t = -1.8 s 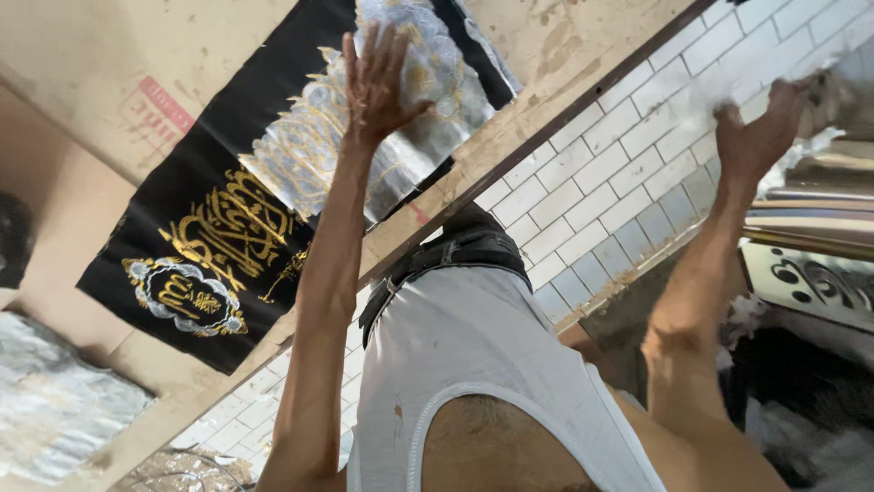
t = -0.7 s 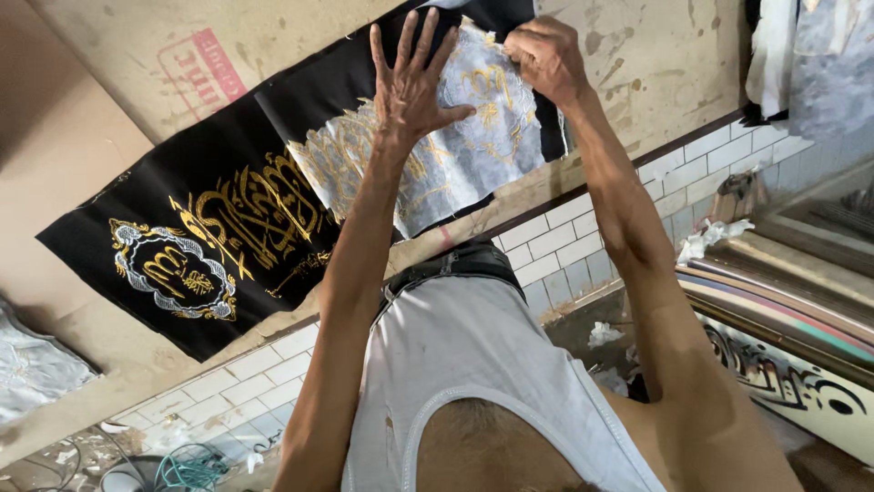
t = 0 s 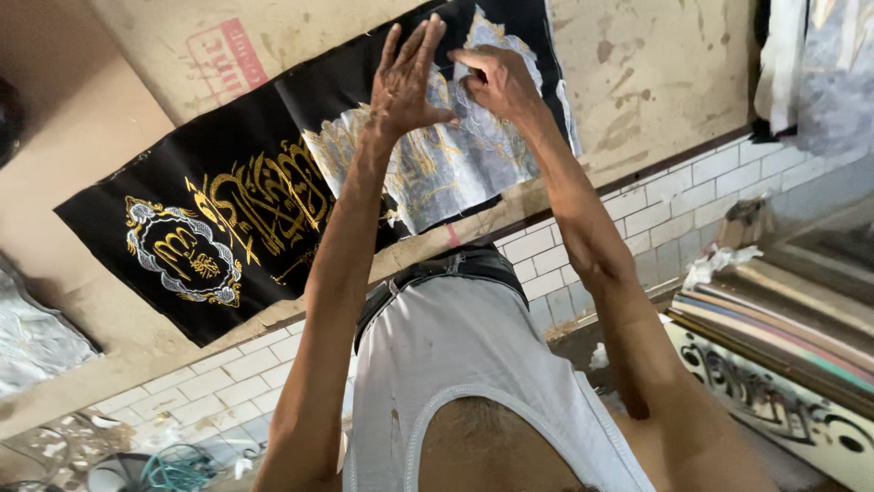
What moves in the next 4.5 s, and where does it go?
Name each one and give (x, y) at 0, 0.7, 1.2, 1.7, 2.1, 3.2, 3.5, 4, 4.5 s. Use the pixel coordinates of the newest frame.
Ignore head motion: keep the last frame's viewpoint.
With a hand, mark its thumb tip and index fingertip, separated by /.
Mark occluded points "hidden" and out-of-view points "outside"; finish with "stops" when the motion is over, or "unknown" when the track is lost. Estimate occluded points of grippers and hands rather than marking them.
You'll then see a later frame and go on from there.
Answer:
black cloth with gold embroidery and white backing: (426, 116) (426, 116) (426, 116) (426, 116) (426, 116) (424, 138) (426, 134) (429, 129) (434, 140)
torn white backing paper scrap: hidden hidden hidden (523, 145) (499, 215) (547, 109) stops
torn white backing paper strip: hidden hidden hidden hidden hidden (510, 146) (449, 163) (425, 176) (380, 193)
left hand: (457, 122)/(442, 15) (462, 130)/(454, 41) (503, 130)/(526, 105) (536, 115)/(552, 90) (512, 120)/(519, 87) (502, 164)/(502, 157) (443, 126)/(444, 124) (471, 144)/(468, 136) (366, 172)/(358, 173)
right hand: (468, 80)/(457, 56) (604, 81)/(605, 84) (553, 152)/(557, 133) (526, 131)/(534, 135) (511, 195)/(509, 194) (541, 106)/(544, 106) (545, 111)/(544, 109) (546, 111)/(547, 106) (552, 107)/(554, 102)

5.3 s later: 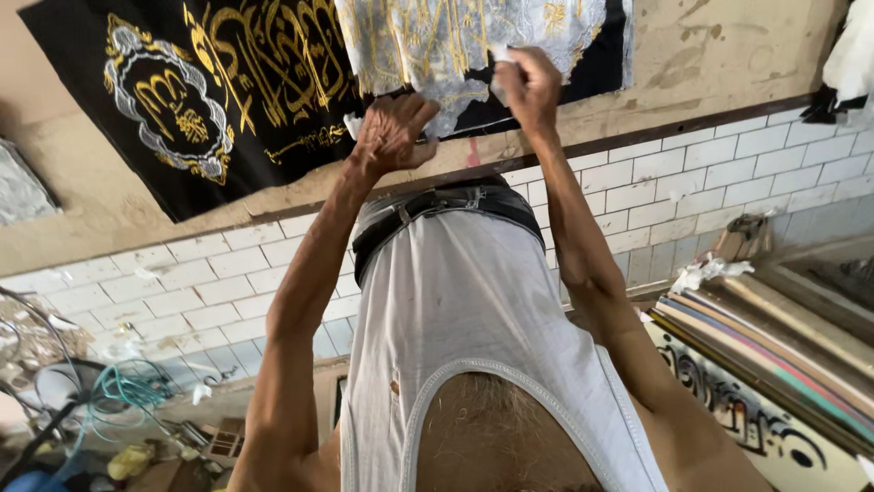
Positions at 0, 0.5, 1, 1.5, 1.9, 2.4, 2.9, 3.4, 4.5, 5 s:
black cloth with gold embroidery and white backing: (478, 52) (478, 52) (478, 52) (478, 52) (478, 52) (478, 52) (478, 52) (478, 52) (478, 52) (465, 21)
torn white backing paper scrap: (501, 57) (544, 52) (544, 51) (542, 51) (508, 56) (503, 54) (490, 61) (470, 88) (668, 191) hidden
torn white backing paper strip: (355, 126) (351, 124) (352, 129) (363, 117) (358, 133) (355, 116) (315, 116) (339, 118) hidden hidden
left hand: (430, 128)/(428, 113) (430, 132)/(428, 119) (434, 119)/(431, 116) (458, 116)/(447, 102) (442, 105)/(433, 92) (433, 90)/(423, 86) (388, 103)/(378, 89) (434, 126)/(425, 73) (427, 106)/(433, 50) (400, 110)/(385, 61)
right hand: (512, 57)/(510, 51) (540, 55)/(542, 56) (541, 56)/(543, 55) (538, 55)/(539, 52) (509, 62)/(509, 58) (504, 61)/(506, 55) (491, 70)/(486, 55) (474, 84)/(475, 79) (646, 173)/(667, 170) (594, 52)/(614, 37)

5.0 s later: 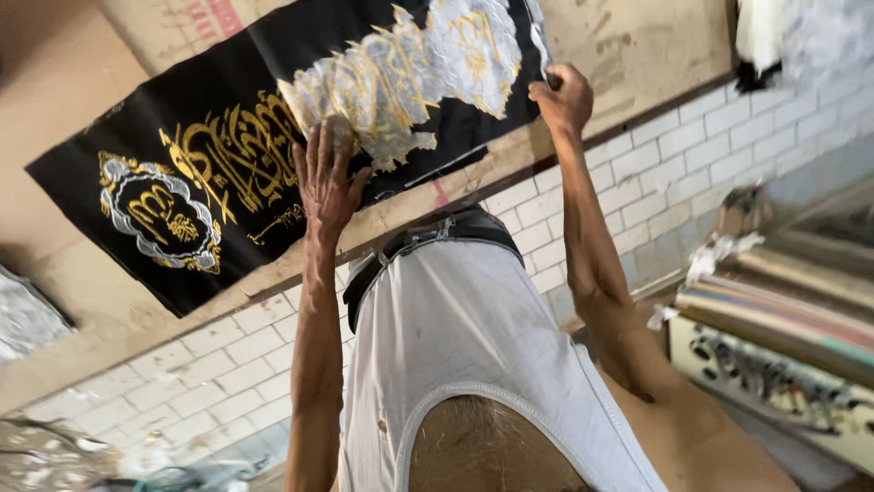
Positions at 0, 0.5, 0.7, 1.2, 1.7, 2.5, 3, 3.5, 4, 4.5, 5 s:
black cloth with gold embroidery and white backing: (403, 85) (307, 110) (201, 174) (190, 185) stops
torn white backing paper scrap: hidden hidden hidden hidden hidden (473, 138) (464, 152) (494, 108) (469, 143) (490, 76) (468, 87)
left hand: (371, 170)/(347, 132) (281, 120)/(273, 137) (108, 212)/(101, 213) (382, 167)/(375, 133) (409, 195)/(385, 133) (431, 184)/(415, 131) (463, 161)/(435, 100) (472, 154)/(450, 101) (471, 155)/(444, 93) stops
right hand: (529, 81)/(544, 65) (420, 148)/(414, 135) (474, 109)/(474, 97) (416, 181)/(409, 151) (422, 168)/(424, 163) (478, 112)/(478, 106) (472, 147)/(464, 133) (500, 104)/(498, 92) (470, 138)/(472, 136) (490, 74)/(501, 76) (471, 78)/(479, 72)

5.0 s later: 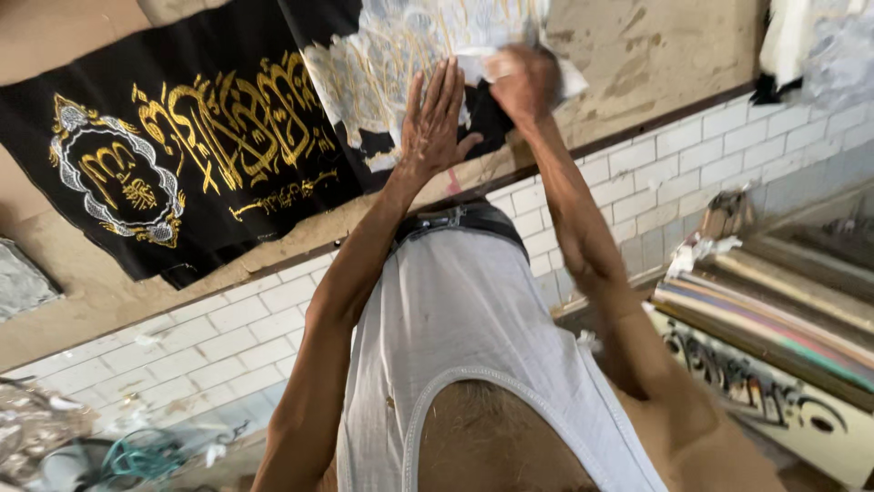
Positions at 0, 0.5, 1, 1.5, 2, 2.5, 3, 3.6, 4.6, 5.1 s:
black cloth with gold embroidery and white backing: (437, 75) (437, 84) (440, 59) (427, 67) (424, 73) (439, 53) stops
torn white backing paper scrap: (485, 66) (494, 67) (514, 48) (490, 68) (492, 66) (601, 100) (653, 175) hidden hidden hidden
left hand: (483, 140)/(460, 71) (483, 142)/(471, 75) (481, 119)/(472, 72) (477, 113)/(478, 111) (482, 102)/(488, 53) (497, 112)/(490, 49) (521, 112)/(508, 41) (405, 60)/outside (421, 73)/outside (465, 72)/outside
right hand: (489, 56)/(498, 50) (490, 76)/(504, 65) (500, 74)/(518, 55) (491, 62)/(501, 75) (490, 78)/(501, 84) (614, 82)/(620, 95) (664, 152)/(665, 166) (457, 33)/(440, 4) (536, 4)/outside outside

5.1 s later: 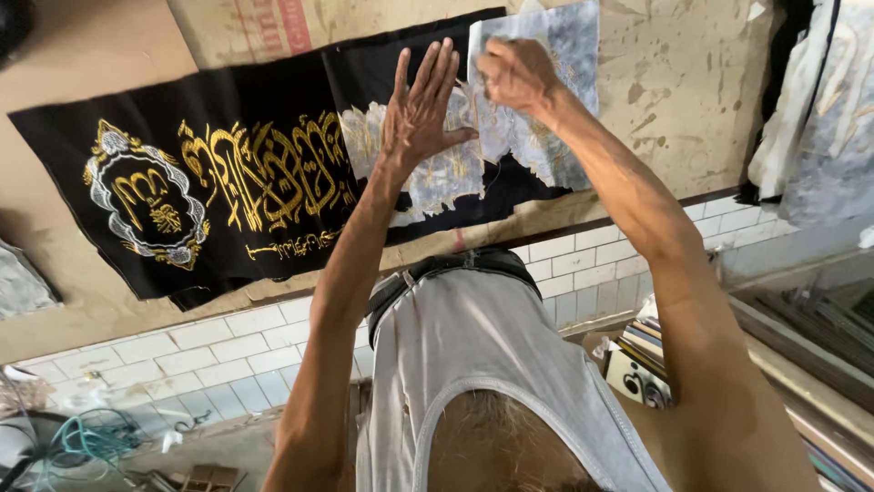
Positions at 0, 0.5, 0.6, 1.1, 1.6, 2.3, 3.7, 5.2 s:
torn white backing paper piece: hidden hidden hidden (551, 52) (579, 39) (505, 164) hidden (580, 142)
left hand: (483, 140)/(456, 47) (485, 143)/(481, 74) (485, 143)/(475, 70) (492, 135)/(483, 52) (511, 110)/(494, 25) (489, 160)/(500, 120) (504, 140)/(485, 46) (529, 144)/(570, 75)
right hand: (488, 61)/(494, 71) (482, 77)/(470, 62) (483, 73)/(488, 74) (547, 74)/(557, 89) (568, 52)/(568, 55) (507, 143)/(497, 144) (569, 74)/(573, 78) (589, 150)/(584, 121)

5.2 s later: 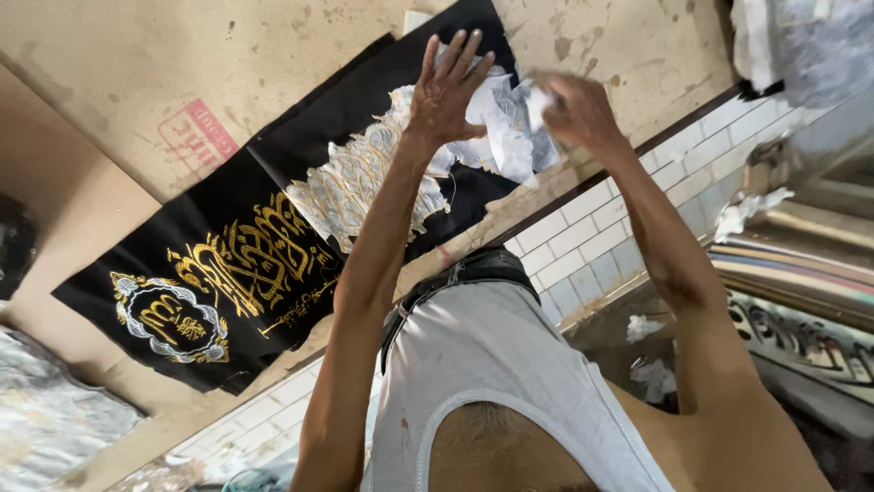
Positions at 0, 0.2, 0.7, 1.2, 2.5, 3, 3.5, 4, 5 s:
torn white backing paper piece: (538, 107) (520, 98) (553, 157) (515, 183) hidden hidden hidden hidden hidden
left hand: (486, 131)/(495, 50) (484, 142)/(495, 56) (504, 140)/(504, 83) (505, 151)/(508, 140) (469, 158)/(455, 109) (499, 80)/(507, 40) (501, 78)/(507, 36) (500, 80)/(508, 38) (512, 100)/(502, 46)
right hand: (551, 111)/(535, 84) (528, 108)/(512, 78) (542, 139)/(545, 132) (510, 147)/(505, 128) (600, 216)/(599, 204) (517, 84)/(498, 61) (520, 80)/(506, 59) (514, 80)/(514, 71) (560, 176)/(562, 174)

